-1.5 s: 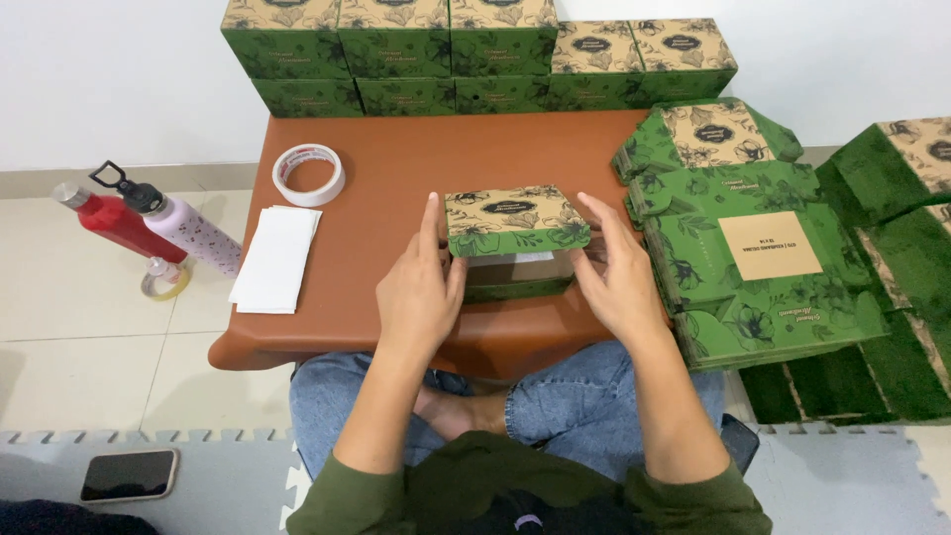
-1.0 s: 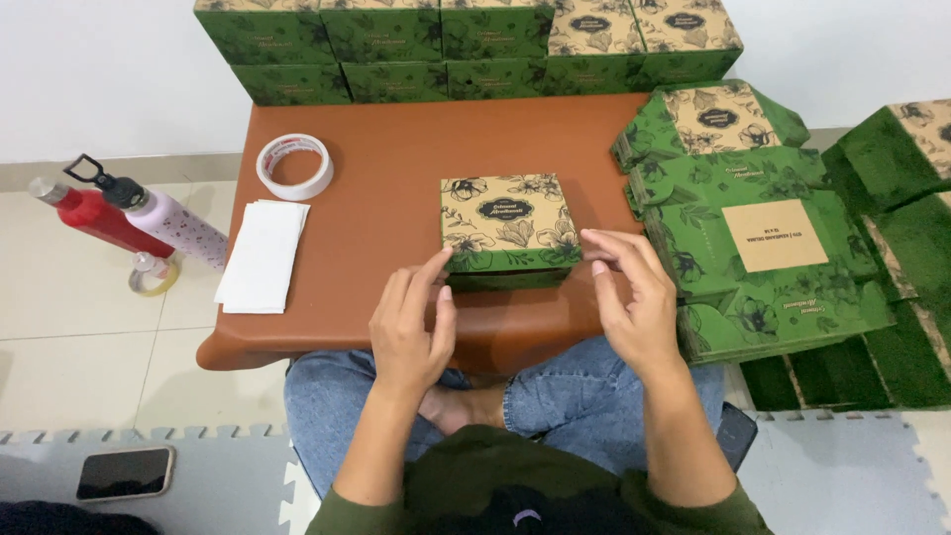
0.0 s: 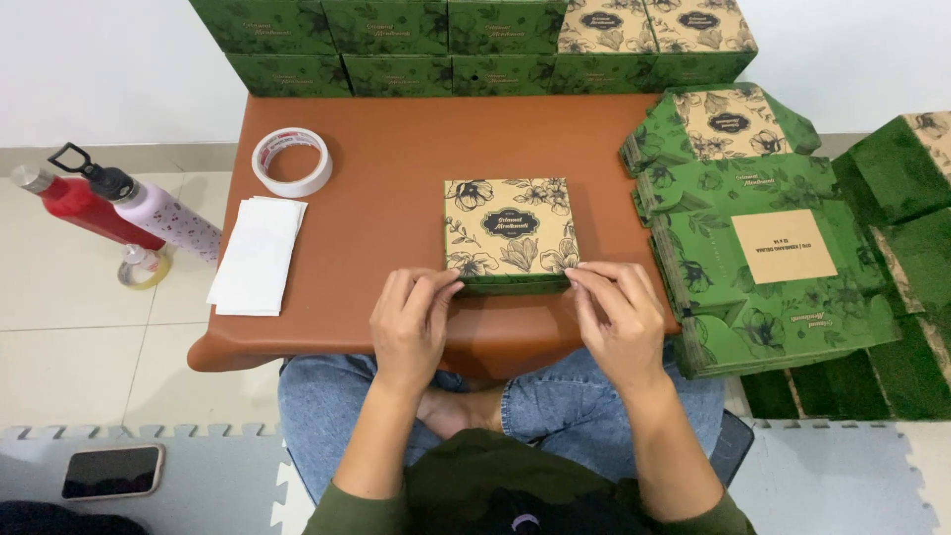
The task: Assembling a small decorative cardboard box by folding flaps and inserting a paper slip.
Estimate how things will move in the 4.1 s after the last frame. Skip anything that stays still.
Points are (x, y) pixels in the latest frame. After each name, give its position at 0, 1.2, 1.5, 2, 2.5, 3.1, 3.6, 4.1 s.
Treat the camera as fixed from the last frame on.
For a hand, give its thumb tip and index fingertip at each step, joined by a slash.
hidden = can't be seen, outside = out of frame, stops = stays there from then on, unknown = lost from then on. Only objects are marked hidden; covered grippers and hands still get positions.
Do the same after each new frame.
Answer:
assembled green and tan floral box: (510, 233) (651, 115) (631, 42) (617, 15) (619, 32) stops
foldable green and tan cardboard box blank: (764, 235) (764, 235) (764, 235) (764, 235) (764, 235) (764, 235) (764, 235) (798, 259)
left hand: (460, 279)/(460, 274) (590, 160)/(588, 115) (586, 78)/(584, 23) (575, 39)/(583, 6) (612, 202)/(612, 179) (740, 415)/(761, 359) (746, 410)/(758, 350) (750, 392)/(769, 334)
right hand: (579, 278)/(566, 272) (702, 178)/(734, 141) (687, 77)/(708, 48) (666, 48)/(681, 17) (699, 213)/(719, 164) (750, 403)/(771, 348) (757, 406)/(764, 350) (785, 395)/(782, 348)

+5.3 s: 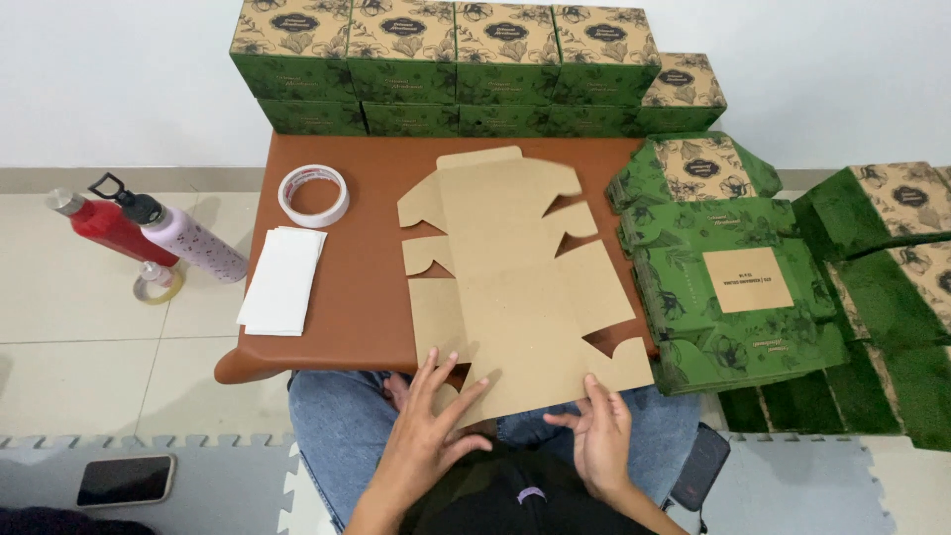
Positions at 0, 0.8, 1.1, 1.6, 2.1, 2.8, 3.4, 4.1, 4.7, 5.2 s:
foldable green and tan cardboard box blank: (513, 290) (494, 264) (486, 267) (498, 302) (505, 278) (506, 281) (485, 317) (490, 322) (485, 325) (506, 289)
left hand: (492, 448)/(488, 383) (449, 334)/(434, 319) (448, 336)/(453, 308) (408, 391)/(439, 363) (434, 288)/(412, 259) (424, 286)/(415, 259) (495, 300)/(453, 249) (498, 288)/(478, 245) (524, 325)/(521, 314) (447, 319)/(452, 290)
right hand: (596, 382)/(579, 380) (462, 379)/(465, 320) (525, 366)/(534, 292) (609, 389)/(578, 352) (571, 281)/(597, 237) (528, 301)/(534, 264) (523, 381)/(540, 351) (500, 288)/(525, 237) (558, 345)/(572, 310) (615, 261)/(624, 251)

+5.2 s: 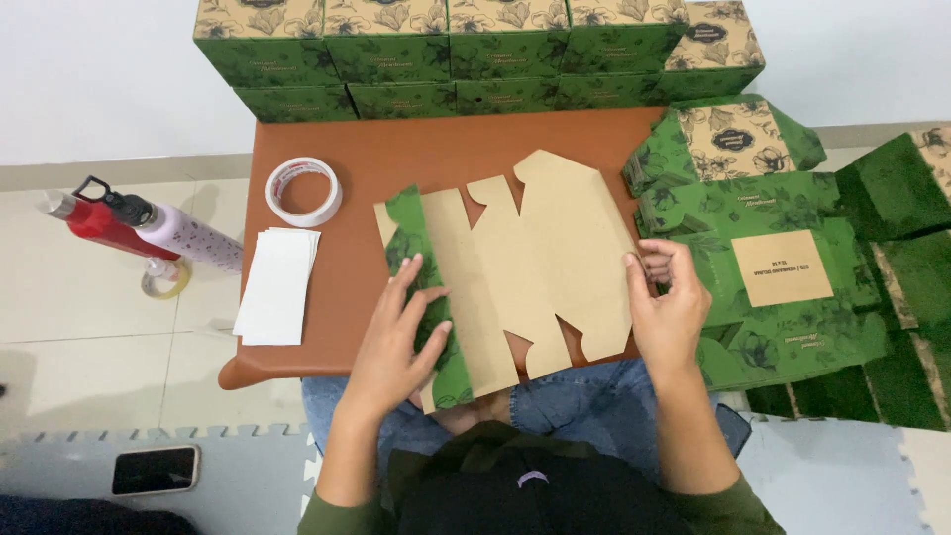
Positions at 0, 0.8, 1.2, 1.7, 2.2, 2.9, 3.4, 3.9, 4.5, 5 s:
foldable green and tan cardboard box blank: (513, 278) (471, 285) (468, 285) (505, 246) (499, 184) (503, 221) (502, 225) (494, 222) (494, 218) (487, 218)
left hand: (444, 326)/(449, 294) (469, 347)/(416, 280) (467, 344)/(414, 279) (495, 364)/(460, 296) (500, 295)/(499, 245) (477, 356)/(494, 344) (503, 363)/(498, 348) (539, 335)/(507, 274) (548, 333)/(525, 276) (548, 334)/(524, 279)
right hand: (630, 257)/(641, 246) (467, 220)/(487, 181) (457, 265)/(486, 202) (582, 228)/(606, 214) (565, 143)/(608, 104) (618, 332)/(656, 295) (573, 359)/(552, 330) (558, 333)/(582, 300) (551, 252)/(540, 231) (541, 238)/(535, 200)

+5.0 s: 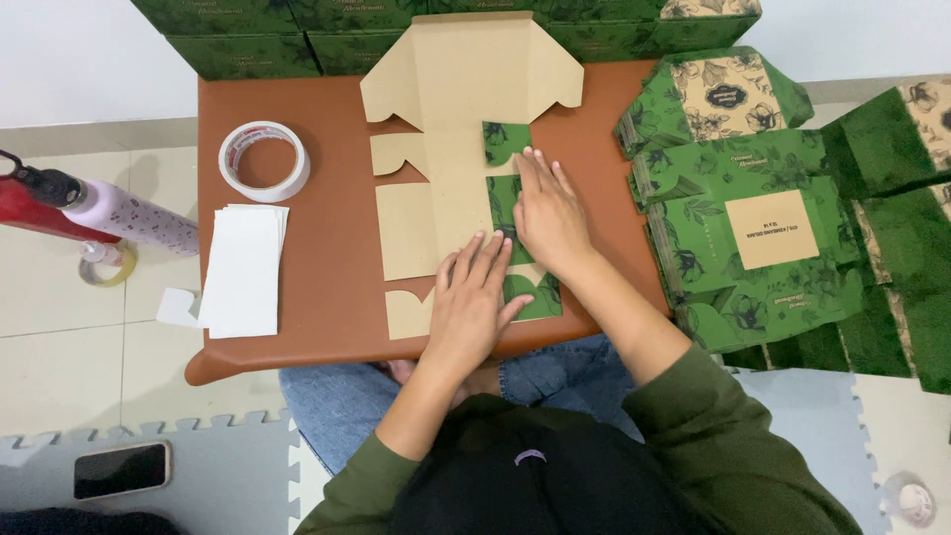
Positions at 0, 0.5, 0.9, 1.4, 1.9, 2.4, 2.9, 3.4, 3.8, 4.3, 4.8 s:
foldable green and tan cardboard box blank: (470, 178) (473, 173) (462, 176) (465, 176) (468, 172) (475, 166) (479, 168) (476, 166) (475, 166) (478, 164) (478, 214)
left hand: (534, 299)/(509, 243) (530, 301)/(507, 242) (402, 328)/(353, 298) (436, 343)/(446, 319) (455, 309)/(424, 280) (452, 304)/(435, 273) (456, 301)/(462, 272) (451, 232)/(442, 183) (447, 204)/(415, 166) (456, 167)/(453, 122) (467, 192)/(461, 163)
right hand: (526, 199)/(520, 158) (518, 243)/(520, 197) (516, 301)/(519, 256) (513, 299)/(518, 254) (515, 296)/(514, 255) (516, 289)/(510, 254) (523, 289)/(483, 247) (516, 288)/(479, 254) (515, 289)/(477, 256) (511, 297)/(476, 267) (483, 379)/(474, 310)

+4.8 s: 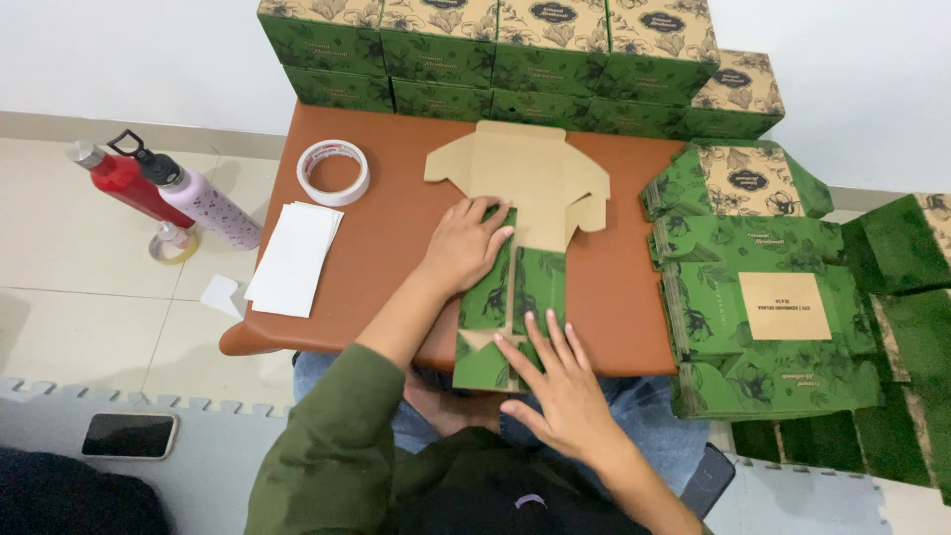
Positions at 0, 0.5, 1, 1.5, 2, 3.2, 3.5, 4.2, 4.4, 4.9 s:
foldable green and tan cardboard box blank: (516, 250) (515, 267) (513, 270) (520, 266) (530, 270) (510, 258) (502, 253) (534, 264) (548, 261) (532, 292)
left hand: (507, 229)/(505, 204) (478, 228)/(452, 203) (481, 238)/(476, 204) (503, 186)/(509, 160) (474, 205)/(465, 181) (552, 318)/(541, 322) (545, 320)/(541, 328) (547, 354)/(548, 356) (501, 335)/(511, 329) (486, 400)/(485, 402)
right hand: (499, 402)/(499, 336) (579, 254)/(582, 254) (550, 248)/(553, 214) (559, 189)/(553, 158) (628, 193)/(619, 150) (608, 348)/(603, 346) (588, 346)/(583, 347) (664, 324)/(646, 307) (669, 368)/(663, 359) (544, 424)/(537, 384)

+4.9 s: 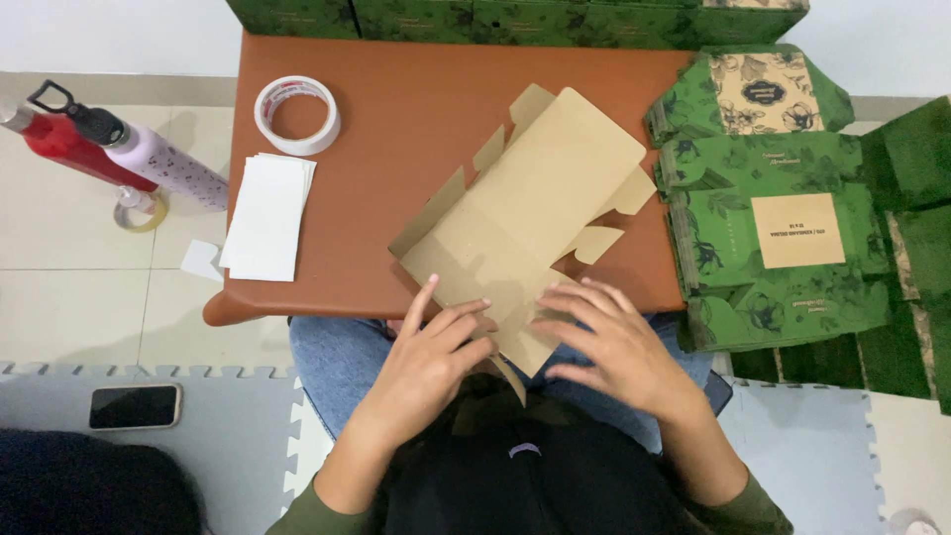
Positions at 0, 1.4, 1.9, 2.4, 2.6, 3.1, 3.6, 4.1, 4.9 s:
foldable green and tan cardboard box blank: (528, 230) (514, 210) (513, 203) (519, 208) (522, 212) (515, 202) (499, 190) (504, 189) (507, 189)
left hand: (486, 350)/(485, 352) (486, 317)/(465, 294) (493, 298)/(469, 302) (490, 294)/(473, 300) (491, 296)/(472, 302) (493, 297)/(474, 298) (483, 340)/(480, 286) (482, 278)/(495, 264) (496, 260)/(505, 256)
right hand: (548, 368)/(538, 328) (519, 281)/(513, 297) (575, 285)/(559, 254) (570, 267)/(551, 280) (553, 266)/(536, 277) (499, 284)/(480, 285) (603, 231)/(578, 206) (543, 287)/(529, 276) (525, 294)/(512, 276)

